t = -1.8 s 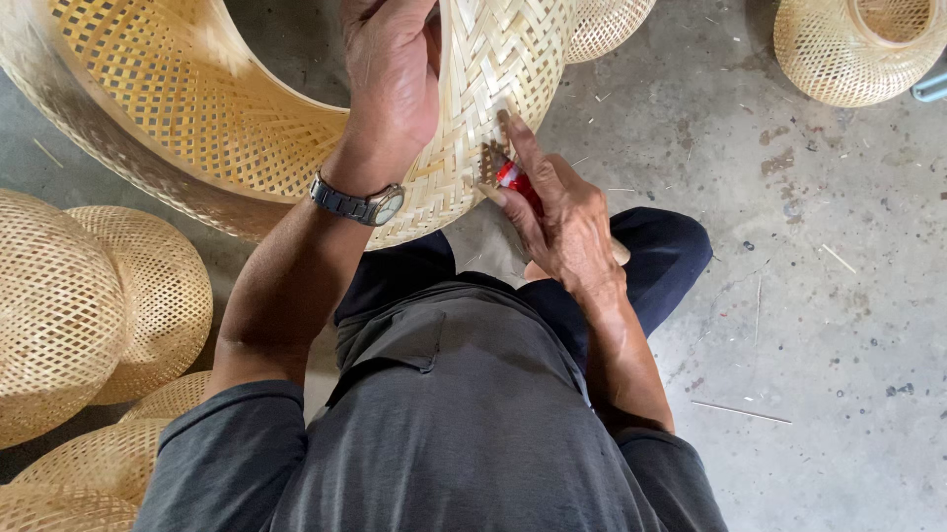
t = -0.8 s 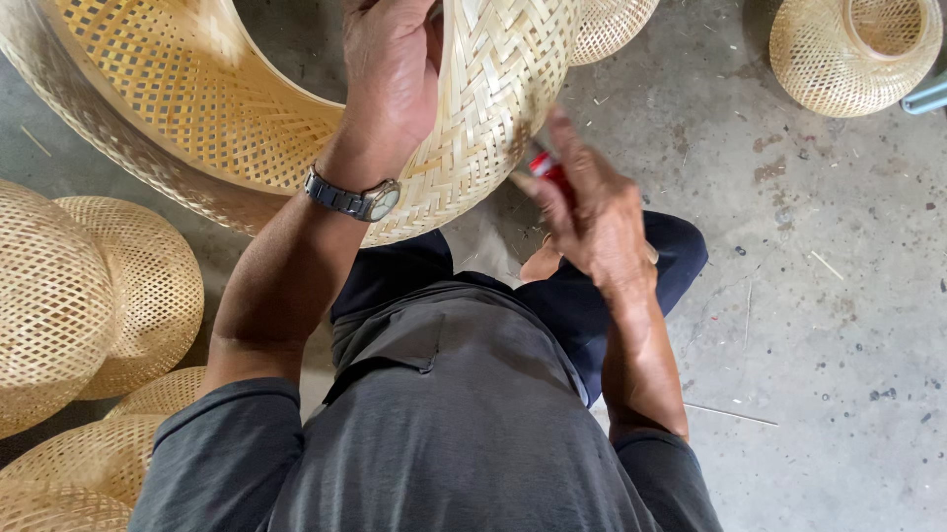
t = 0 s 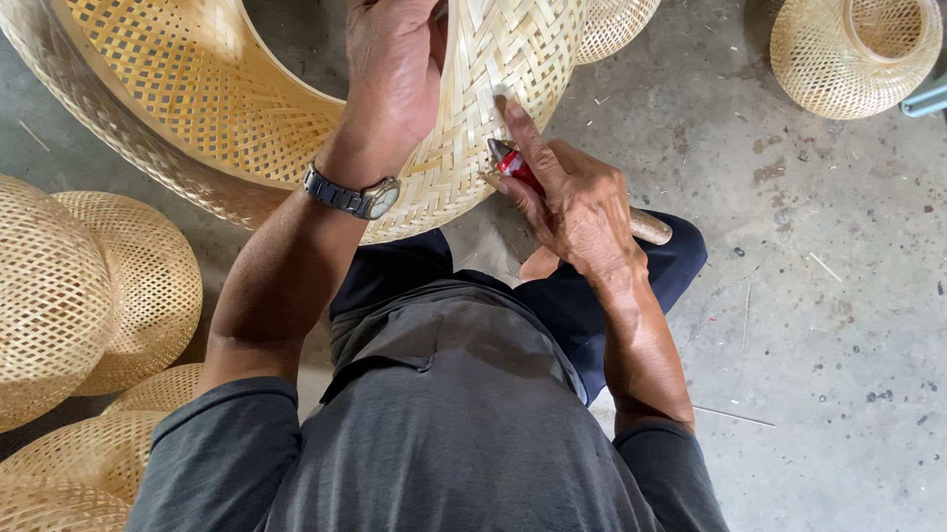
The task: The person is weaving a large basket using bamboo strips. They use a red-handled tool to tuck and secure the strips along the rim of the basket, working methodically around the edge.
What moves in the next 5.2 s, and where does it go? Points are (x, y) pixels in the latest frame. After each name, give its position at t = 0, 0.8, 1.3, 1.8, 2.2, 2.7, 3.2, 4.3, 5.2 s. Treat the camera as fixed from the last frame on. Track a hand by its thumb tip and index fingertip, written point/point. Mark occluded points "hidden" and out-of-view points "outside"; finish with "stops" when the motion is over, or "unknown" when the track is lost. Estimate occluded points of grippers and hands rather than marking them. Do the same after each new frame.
large woven bamboo basket: (289, 89) (290, 86) (291, 84) (290, 84) (295, 90) (289, 94) (294, 92) (349, 75) (306, 47)
knife tool with red-wrapped handle: (524, 173) (590, 150) (530, 164) (525, 168) (521, 171) (556, 202) (543, 167) (598, 176) (591, 157)
right hand: (492, 188)/(517, 102) (569, 145)/(580, 102) (499, 170)/(530, 91) (566, 122)/(592, 70) (497, 190)/(511, 112) (493, 185)/(486, 125) (529, 141)/(537, 95) (546, 175)/(609, 99) (541, 163)/(581, 86)

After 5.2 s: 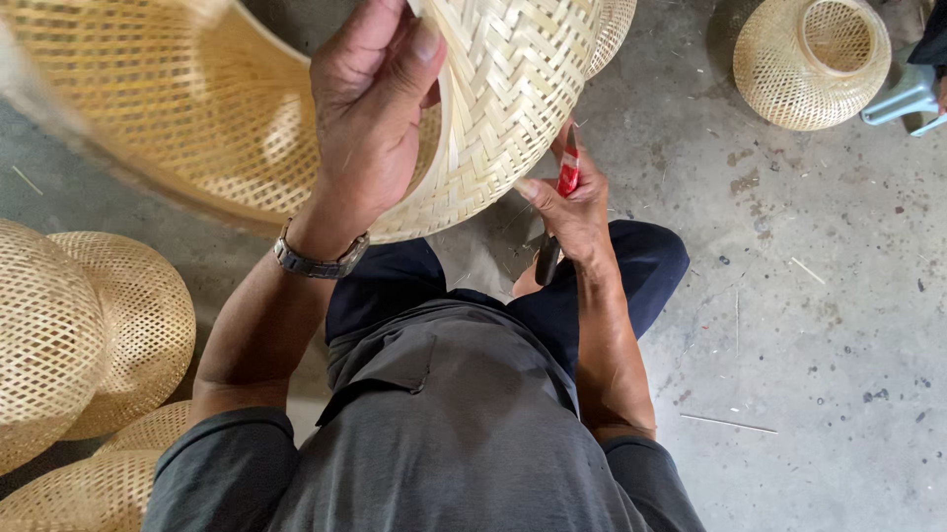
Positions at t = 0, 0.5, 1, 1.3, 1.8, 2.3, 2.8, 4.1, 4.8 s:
large woven bamboo basket: (289, 92) (270, 115) (278, 131) (279, 133) (278, 129) (267, 117) (326, 97) (279, 106) (314, 110)
knife tool with red-wrapped handle: (567, 179) (573, 205) (506, 186) (502, 185) (546, 206) (589, 202) (575, 172) (559, 245) (536, 205)
left hand: (422, 43)/outside (391, 32)/(423, 18) (417, 41)/(443, 41) (415, 43)/(446, 43) (417, 35)/(444, 56) (405, 28)/(437, 20) outside (445, 87)/(420, 32) (496, 157)/(418, 58)
right hand: (520, 187)/(553, 112) (578, 176)/(587, 122) (488, 200)/(495, 123) (485, 201)/(491, 122) (488, 195)/(464, 146) (590, 134)/(601, 93) (543, 158)/(557, 123) (571, 200)/(564, 168) (521, 221)/(572, 147)

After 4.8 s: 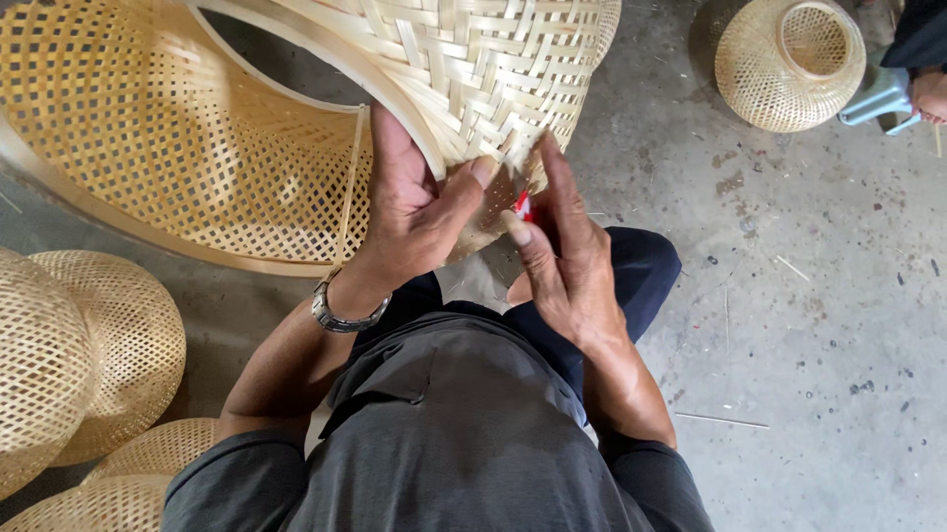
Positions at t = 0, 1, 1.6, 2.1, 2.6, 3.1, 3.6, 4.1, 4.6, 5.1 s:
large woven bamboo basket: (296, 118) (289, 132) (289, 111) (301, 97) (301, 102) (293, 104) (295, 105) (294, 87) (297, 89) (310, 93)
knife tool with red-wrapped handle: (524, 207) (533, 171) (557, 208) (570, 230) (553, 166) (545, 164) (588, 167) (620, 168) (624, 167) (608, 192)
left hand: (482, 161)/(401, 64) (510, 169)/(474, 88) (489, 148)/(463, 80) (434, 26)/outside (476, 67)/(471, 29) (481, 77)/(475, 45) (475, 70)/(474, 30) (465, 63)/(465, 19) (457, 68)/(463, 31) (437, 51)/outside
right hand: (510, 223)/(557, 148) (517, 181)/(549, 117) (614, 141)/(644, 97) (593, 164)/(608, 122) (533, 162)/(591, 95) (524, 156)/(562, 91) (559, 160)/(583, 114) (607, 153)/(642, 111) (619, 148)/(640, 114) (576, 179)/(601, 122)

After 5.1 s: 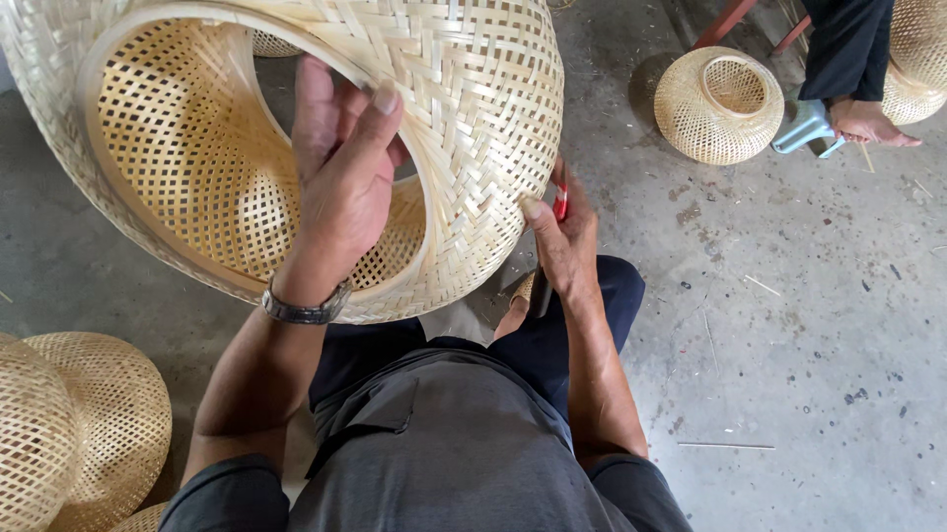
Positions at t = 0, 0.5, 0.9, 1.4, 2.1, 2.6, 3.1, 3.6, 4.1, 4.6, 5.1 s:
large woven bamboo basket: (281, 148) (278, 129) (255, 104) (285, 89) (258, 148) (255, 162) (254, 161) (257, 157) (268, 166) (269, 168) (260, 161)
knife tool with red-wrapped handle: (558, 210) (504, 240) (484, 252) (482, 260) (492, 269) (492, 266) (494, 270) (561, 231) (534, 214) (529, 208) (582, 203)
left hand: (386, 104)/(359, 31) (370, 74)/(361, 0) (357, 82)/(354, 21) (374, 97)/(363, 26) (422, 148)/(389, 66) (421, 155)/(394, 94) (420, 153)/(399, 99) (434, 190)/(408, 135) (449, 213)/(423, 161) (450, 214)/(423, 157) (415, 192)/(384, 133)
right hand: (526, 200)/(546, 151) (461, 233)/(499, 178) (437, 256)/(480, 197) (436, 268)/(471, 199) (446, 266)/(468, 212) (447, 263)/(468, 209) (450, 268)/(474, 218) (506, 216)/(518, 190) (471, 202)/(491, 173) (469, 196)/(492, 174) (548, 183)/(574, 146)

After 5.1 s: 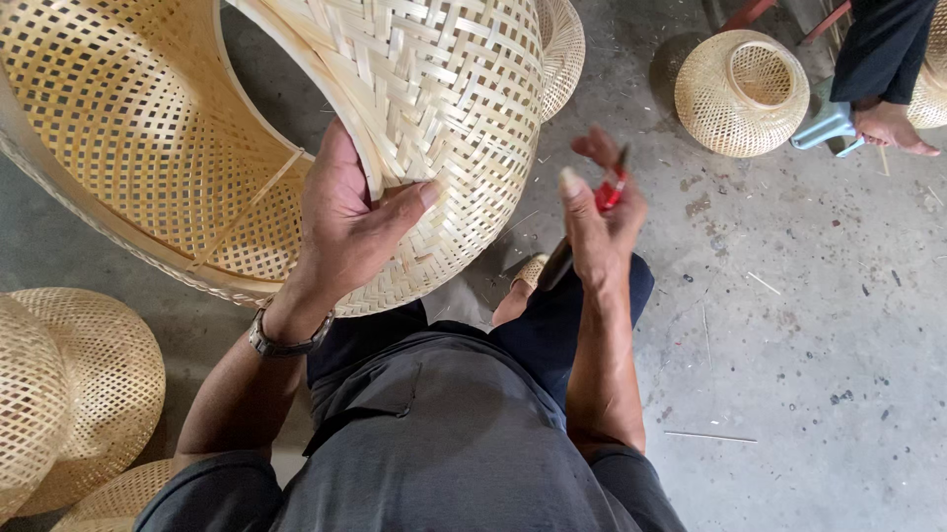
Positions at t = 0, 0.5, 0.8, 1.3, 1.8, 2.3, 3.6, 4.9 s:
large woven bamboo basket: (266, 140) (291, 129) (290, 137) (279, 140) (276, 131) (281, 105) (258, 108) (334, 142)
knife tool with red-wrapped handle: (604, 201) (550, 209) (560, 233) (548, 232) (575, 215) (513, 187) (486, 197) (567, 190)
left hand: (433, 183)/(403, 116) outside (351, 34)/(345, 12) (353, 53)/(342, 26) (354, 46)/(345, 7) (354, 91)/(329, 51) (386, 121)/(313, 62) (390, 99)/(388, 20)
right hand: (571, 179)/(599, 139) (492, 209)/(546, 136) (492, 216)/(513, 188) (477, 214)/(504, 190) (517, 191)/(547, 168) (507, 198)/(531, 133) (481, 203)/(503, 158) (501, 222)/(510, 156)

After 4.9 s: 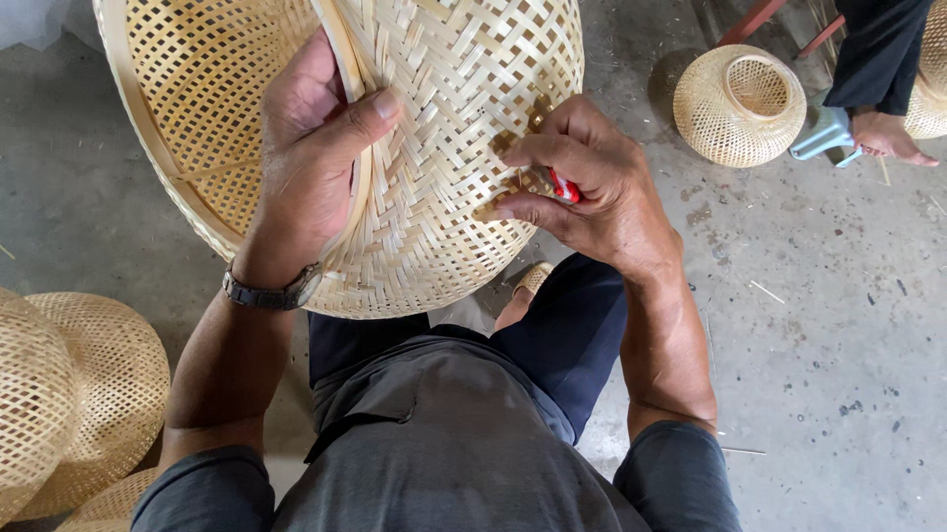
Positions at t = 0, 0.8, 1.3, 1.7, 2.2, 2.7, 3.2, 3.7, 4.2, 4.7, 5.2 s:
large woven bamboo basket: (340, 140) (344, 146) (338, 127) (303, 147) (313, 156) (313, 158) (366, 137) (348, 144) (331, 138) (311, 131) (287, 123)
knife tool with red-wrapped handle: (564, 188) (608, 183) (577, 203) (557, 219) (545, 207) (555, 218) (579, 207) (584, 212) (560, 219) (537, 277) (571, 223)
left hand: (394, 98)/(393, 26) (375, 89)/(421, 70) (439, 71)/(459, 42) (422, 135)/(421, 78) (441, 144)/(445, 104) (449, 150)/(449, 122) (411, 66)/(432, 83) outside unknown
right hand: (501, 219)/(508, 155) (565, 190)/(601, 100) (525, 208)/(571, 122) (498, 232)/(536, 153) (485, 227)/(493, 176) (491, 230)/(508, 190) (539, 199)/(569, 145) (540, 223)/(569, 143) (514, 218)/(554, 152) (541, 240)/(516, 240) (550, 211)/(551, 190)

